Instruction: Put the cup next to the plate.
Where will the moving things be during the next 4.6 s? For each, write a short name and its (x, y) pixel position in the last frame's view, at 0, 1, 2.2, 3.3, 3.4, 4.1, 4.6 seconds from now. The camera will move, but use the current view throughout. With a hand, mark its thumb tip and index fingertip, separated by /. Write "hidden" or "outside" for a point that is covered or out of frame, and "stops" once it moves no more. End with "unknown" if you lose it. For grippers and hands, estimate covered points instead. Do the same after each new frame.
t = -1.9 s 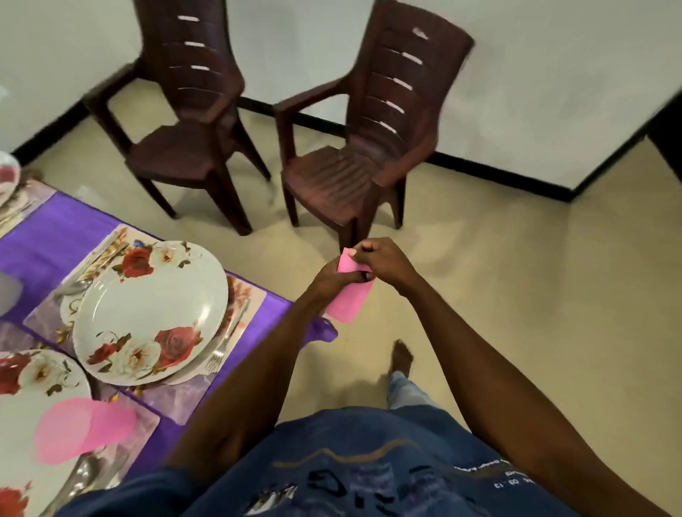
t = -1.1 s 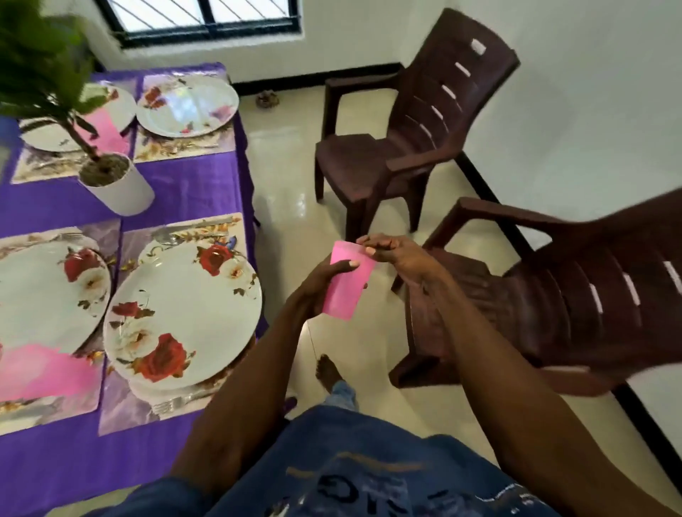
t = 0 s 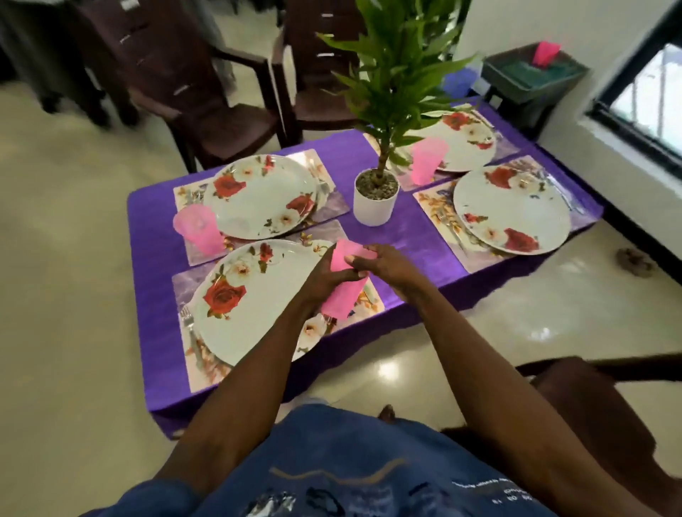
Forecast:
translucent pink cup: (345, 281) (278, 276) (314, 272) (550, 222) (547, 215) (553, 138) (534, 142)
left hand: (364, 276)/(357, 255) (291, 252)/(275, 248) (320, 248)/(315, 251) (559, 185)/(560, 194) (550, 178)/(547, 188) (509, 164)/(518, 169) (501, 161)/(507, 169)
right hand: (345, 258)/(352, 262) (306, 224)/(333, 190) (328, 226)/(361, 210) (556, 206)/(561, 201) (555, 200)/(562, 194) (544, 141)/(566, 124) (529, 149)/(544, 132)

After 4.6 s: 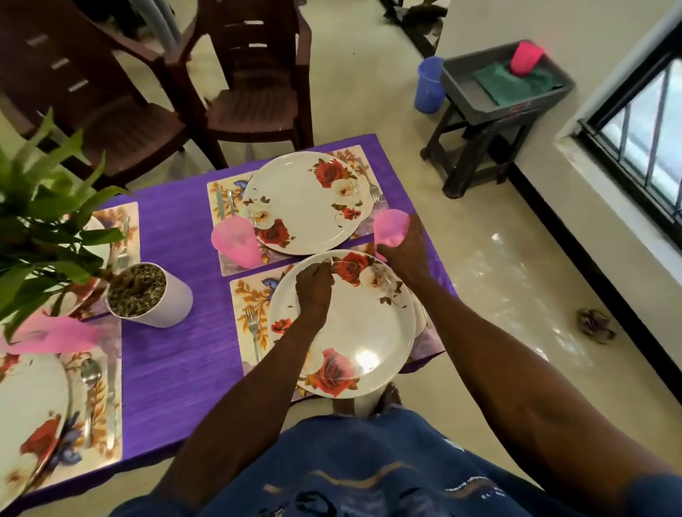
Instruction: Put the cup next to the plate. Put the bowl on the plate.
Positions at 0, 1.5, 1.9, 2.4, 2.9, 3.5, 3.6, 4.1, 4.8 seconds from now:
left hand: (325, 263)/(335, 273) (559, 274)/(557, 288) (555, 257)/(541, 257) (517, 157)/(507, 157) (502, 112)/(495, 114) (518, 48)/(518, 52) (518, 45)/(519, 45) (522, 42)/(520, 42) (518, 55)/(515, 62)
right hand: (370, 247)/(404, 219) (585, 291)/(581, 292) (592, 270)/(590, 267) (551, 159)/(550, 159) (543, 109)/(543, 112) (556, 49)/(555, 53) (557, 47)/(557, 51) (544, 45)/(548, 53) (526, 62)/(526, 69)

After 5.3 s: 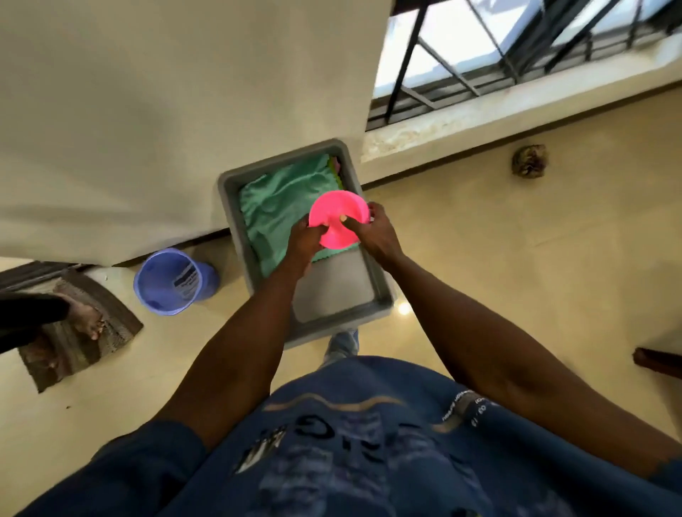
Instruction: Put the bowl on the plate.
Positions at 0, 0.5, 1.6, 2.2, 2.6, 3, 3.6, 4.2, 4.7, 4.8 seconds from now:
bright pink bowl: (339, 219) (514, 321) outside outside outside outside outside outside outside outside
left hand: (331, 228)/(325, 217) (527, 325)/(505, 307) outside outside outside outside outside outside outside outside
right hand: (342, 217)/(362, 207) (527, 348)/(538, 338) outside outside outside outside outside outside outside outside

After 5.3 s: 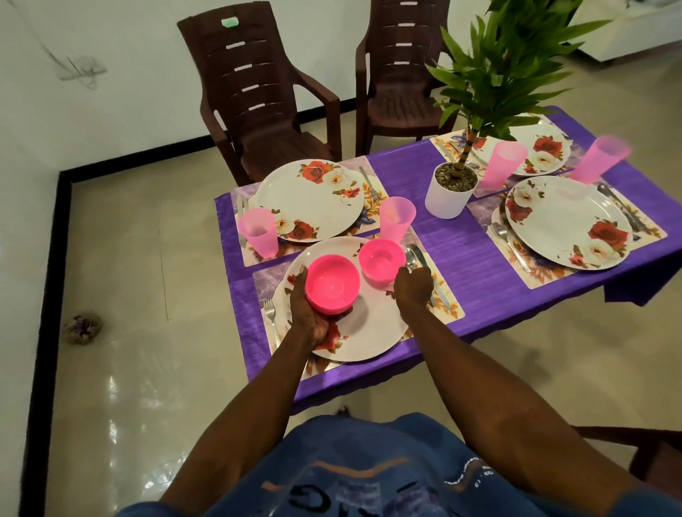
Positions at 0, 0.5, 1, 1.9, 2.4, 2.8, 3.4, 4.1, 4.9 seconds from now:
bright pink bowl: (332, 284) (418, 299) (562, 279) (652, 180) (595, 194) stops
bright pink bowl: hidden hidden hidden (589, 193) (560, 189) (565, 191) (570, 191) (675, 164) outside
left hand: (309, 271)/(323, 277) (406, 275)/(423, 285) (554, 259)/(557, 271) (583, 178)/(569, 191) (553, 176)/(542, 186) (559, 177)/(545, 190) (562, 179)/(551, 188) (667, 144)/(654, 151) outside
right hand: (403, 268)/(412, 271) (453, 269)/(453, 281) (593, 269)/(605, 282) outside/(673, 195) (626, 197)/(619, 197) (623, 195)/(619, 194) (628, 190)/(627, 193) outside outside

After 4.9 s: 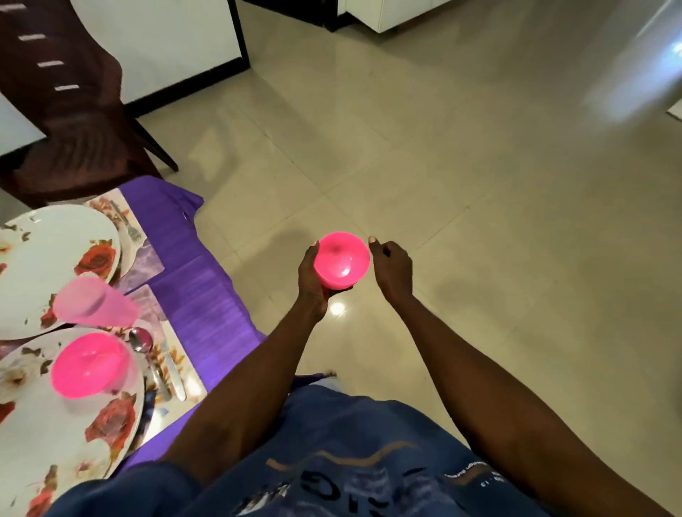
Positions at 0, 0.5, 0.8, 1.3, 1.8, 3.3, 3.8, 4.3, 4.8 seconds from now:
bright pink bowl: (342, 260) (320, 184) (261, 131) (173, 75) (97, 77) outside outside stops
bright pink bowl: hidden hidden hidden (176, 91) (102, 93) (16, 227) (28, 238) (24, 239) outside
left hand: (320, 244)/(328, 248) (298, 166)/(309, 177) (234, 115)/(251, 129) (148, 75)/(163, 86) (81, 95)/(91, 117) (10, 213)/(46, 241) (35, 231)/(50, 249) (29, 231)/(49, 250) outside
right hand: (374, 238)/(380, 261) (339, 184)/(340, 183) (281, 127)/(280, 131) (184, 63)/(186, 70) (107, 65)/(110, 73) outside outside outside outside

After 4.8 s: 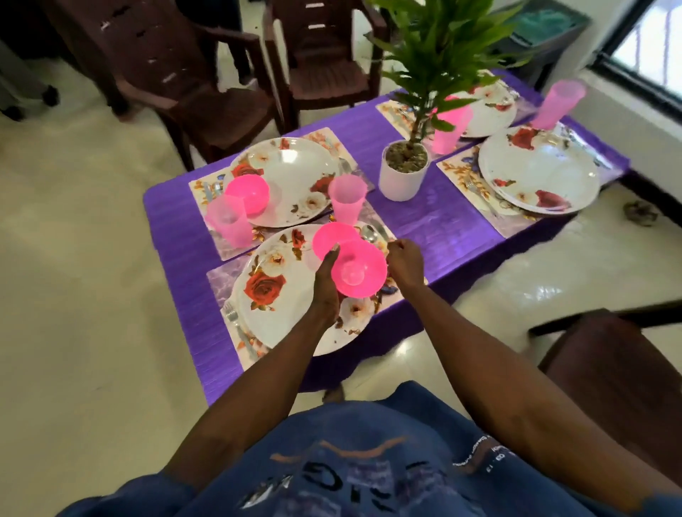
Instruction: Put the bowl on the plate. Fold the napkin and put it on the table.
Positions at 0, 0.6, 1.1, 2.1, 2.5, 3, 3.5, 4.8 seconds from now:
bright pink bowl: (358, 269) (498, 228) (570, 194) (565, 134) (566, 135) (571, 134) (571, 134) hidden
left hand: (342, 249)/(351, 259) (475, 210)/(476, 214) (552, 183)/(545, 187) (532, 144)/(537, 150) (538, 141)/(544, 145) (574, 125)/(575, 134) (645, 110)/(646, 124) (596, 42)/(588, 51)
right hand: (395, 248)/(390, 258) (544, 226)/(524, 234) (584, 200)/(578, 194) (579, 141)/(575, 145) (581, 140)/(574, 149) (602, 132)/(593, 139) (667, 119)/(656, 129) (643, 38)/(636, 44)

